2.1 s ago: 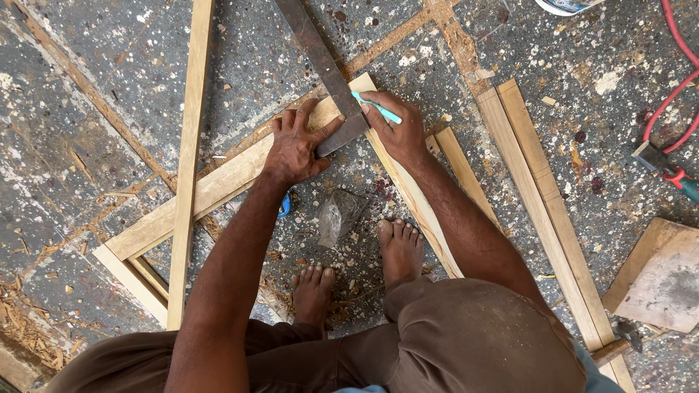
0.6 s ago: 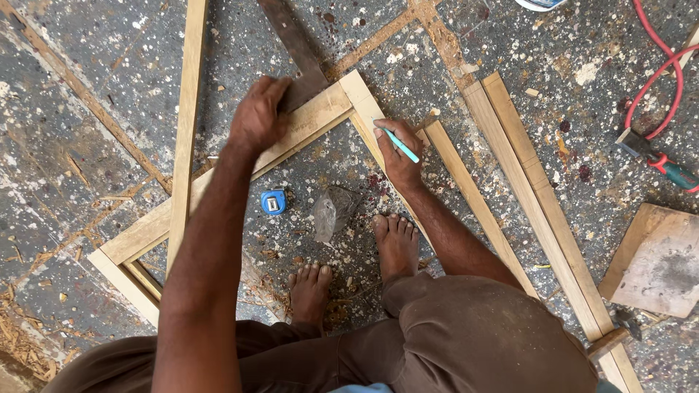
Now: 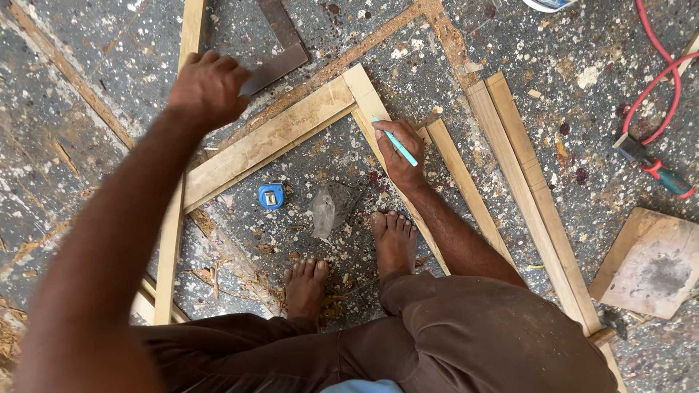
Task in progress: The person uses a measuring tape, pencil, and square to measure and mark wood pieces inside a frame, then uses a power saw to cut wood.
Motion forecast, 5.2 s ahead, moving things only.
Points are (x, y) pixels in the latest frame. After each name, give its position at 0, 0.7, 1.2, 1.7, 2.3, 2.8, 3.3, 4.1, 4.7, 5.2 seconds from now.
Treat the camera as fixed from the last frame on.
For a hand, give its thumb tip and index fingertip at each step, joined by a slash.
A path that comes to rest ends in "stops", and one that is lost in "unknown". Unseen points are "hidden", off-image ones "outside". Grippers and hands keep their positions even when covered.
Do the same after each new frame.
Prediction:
turquoise pencil: (398, 145) (400, 146) (401, 145) (404, 137) (417, 139) (443, 9) outside outside outside (266, 65)
blue tape measure: (271, 195) (280, 191) (259, 187) (284, 221) (281, 220) (274, 218) stops
long thin wooden strip: (191, 38) (191, 38) (191, 38) (191, 38) (191, 38) outside outside (109, 131) (183, 160) (251, 118)
left hand: (248, 101)/(243, 78) (286, 215)/(295, 187) (271, 183)/(272, 177) (301, 221)/(296, 205) (296, 223)/(285, 200) (228, 156)/(205, 147) (225, 151)/(207, 144) (228, 155)/(211, 149) (229, 154)/(194, 142) (272, 284)/(258, 277)
right hand: (382, 132)/(379, 125) (385, 133)/(380, 125) (387, 133)/(380, 127) (394, 127)/(384, 120) (409, 124)/(398, 117) (433, 10)/outside (422, 4)/outside outside outside (279, 63)/(252, 69)

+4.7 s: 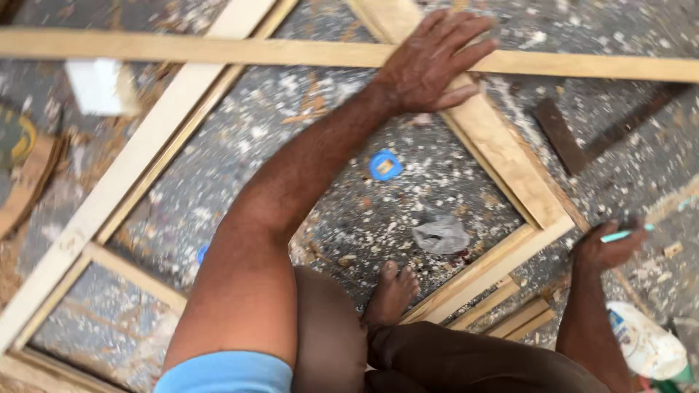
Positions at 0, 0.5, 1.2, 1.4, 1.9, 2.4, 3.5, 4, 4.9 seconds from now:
turquoise pencil: (625, 234) (537, 97) (550, 108) (570, 180) (609, 263) (577, 265) (563, 238) (648, 257) (515, 257)
long thin wooden strip: (502, 62) (476, 70) (459, 79) (444, 142) (454, 223) (445, 230) (435, 216) (466, 214) (469, 212)
left hand: (469, 88)/(487, 36) (272, 140)/(273, 116) (277, 116)/(273, 77) (286, 120)/(280, 77) (325, 217)/(323, 191) (323, 223)/(321, 196) (300, 218)/(298, 192) (306, 219)/(301, 195) (309, 219)/(302, 196)
right hand: (619, 210)/(644, 206) (536, 112)/(533, 81) (528, 116)/(537, 103) (547, 176)/(558, 163) (577, 249)/(589, 238) (550, 254)/(560, 240) (559, 241)/(564, 224) (635, 234)/(653, 236) (499, 243)/(521, 235)

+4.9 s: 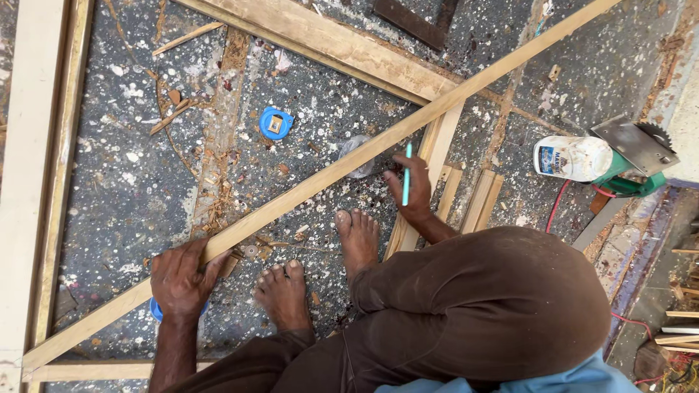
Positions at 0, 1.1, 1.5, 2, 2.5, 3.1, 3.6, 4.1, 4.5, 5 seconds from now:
turquoise pencil: (407, 175) (522, 160) (516, 134) (490, 120) (491, 121) (489, 119) (490, 121) (476, 98) (479, 114) (482, 133)
long thin wooden strip: (349, 163) (353, 171) (356, 170) (360, 167) (361, 165) (360, 166) (363, 165) (352, 152) (361, 166) (355, 178)
clear plastic bag: (360, 155) (500, 151) (502, 154) (507, 161) stops
left hand: (225, 255)/(204, 240) (227, 256)/(207, 241) (230, 256)/(210, 240) (231, 257)/(211, 239) (231, 255)/(211, 239) (232, 256)/(211, 239) (233, 256)/(212, 240) (230, 254)/(206, 236) (257, 246)/(238, 225) (233, 263)/(220, 247)
right hand: (390, 172)/(401, 155) (519, 148)/(522, 148) (502, 135)/(516, 116) (476, 106)/(488, 104) (477, 104)/(487, 105) (476, 103)/(484, 103) (478, 104)/(486, 105) (461, 83)/(469, 78) (426, 124)/(428, 118) (468, 118)/(477, 112)

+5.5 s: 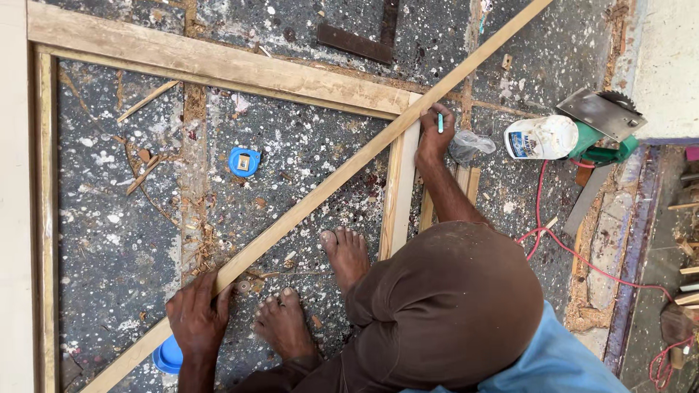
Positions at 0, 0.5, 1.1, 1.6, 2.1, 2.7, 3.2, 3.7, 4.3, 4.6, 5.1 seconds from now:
turquoise pencil: (440, 121) (441, 120) (440, 124) (438, 125) (436, 126) (438, 120) (434, 120) (432, 131) (377, 188) (350, 217) (350, 212)
long thin wooden strip: (331, 183) (328, 185) (328, 187) (325, 187) (327, 187) (325, 183) (331, 176) (319, 195) (279, 280) (282, 277) (284, 273)
left hand: (229, 286)/(211, 270) (229, 288)/(211, 272) (226, 289)/(209, 274) (225, 290)/(208, 274) (227, 291)/(210, 276) (225, 289)/(208, 273) (225, 283)/(207, 266) (213, 308)/(185, 296) outside outside outside
right hand: (423, 111)/(435, 105) (422, 112)/(434, 106) (423, 113)/(434, 109) (421, 113)/(431, 110) (421, 113)/(429, 110) (427, 105)/(430, 102) (422, 108)/(426, 104) (415, 112)/(420, 107) unknown

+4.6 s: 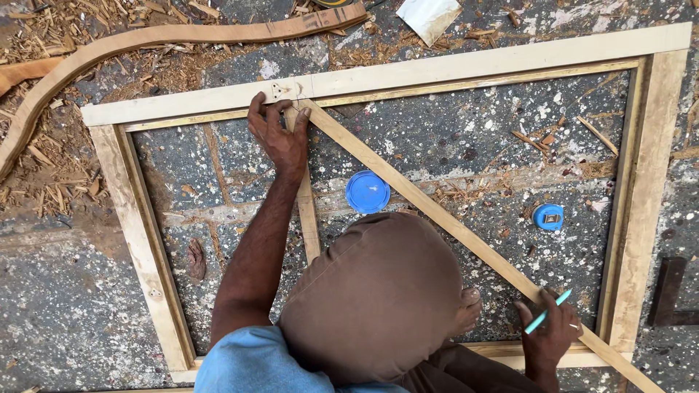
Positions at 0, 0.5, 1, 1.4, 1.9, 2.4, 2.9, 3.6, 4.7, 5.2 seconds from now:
turquoise pencil: (548, 311) (545, 306) (538, 304) (536, 297) (535, 295) (539, 278) (538, 280) (552, 263) (597, 348) (591, 337)
long thin wooden strip: (524, 286) (524, 285) (519, 285) (517, 278) (513, 274) (523, 260) (532, 273) (553, 275) stops
left hand: (309, 113)/(292, 106) (292, 126)/(287, 103) (300, 108)/(293, 101) (310, 98)/(302, 96) (452, 232)/(463, 218) (464, 226)/(480, 205) (617, 271)/(625, 257) (585, 318)/(594, 302) (574, 312)/(584, 295) (577, 313)/(587, 295)
right hand: (526, 303)/(546, 295) (526, 299)/(543, 292) (521, 297)/(536, 289) (519, 291)/(534, 284) (520, 287)/(532, 281) (524, 280)/(537, 269) (530, 282)/(545, 271) (539, 283)/(534, 277) (606, 341)/(602, 339) (601, 325)/(598, 326)

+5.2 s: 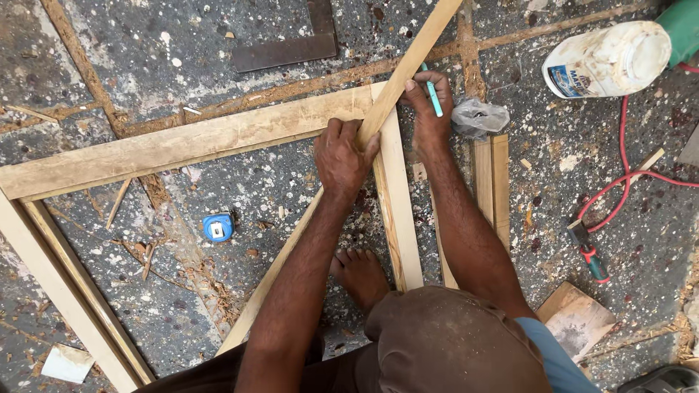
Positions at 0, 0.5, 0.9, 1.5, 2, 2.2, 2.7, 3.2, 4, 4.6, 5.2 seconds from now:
turquoise pencil: (431, 91) (435, 94) (447, 110) (451, 139) (445, 122) (453, 122) (421, 93) (421, 93) (454, 124) (437, 109) (463, 106)
long thin wooden strip: (317, 200) (374, 127) (389, 138) (392, 145) (387, 147) (389, 147) (387, 146) (383, 149) (395, 146) (364, 152) (363, 157)
left hand: (380, 140)/(356, 125) (383, 142)/(362, 125) (393, 159)/(372, 147) (240, 173)/(221, 168) (240, 179)/(216, 175) (288, 161)/(278, 155) (303, 154)/(293, 155) (302, 150)/(293, 152) (381, 182)/(364, 161) (367, 168)/(353, 146) (369, 169)/(353, 147)
right hand: (409, 84)/(418, 78) (416, 88)/(426, 86) (430, 102)/(439, 99) (437, 129)/(443, 119) (428, 115)/(440, 102) (442, 112)/(445, 95) (406, 88)/(409, 81) (406, 87)/(406, 76) (434, 117)/(452, 95) (412, 111)/(431, 83) (448, 99)/(442, 85)

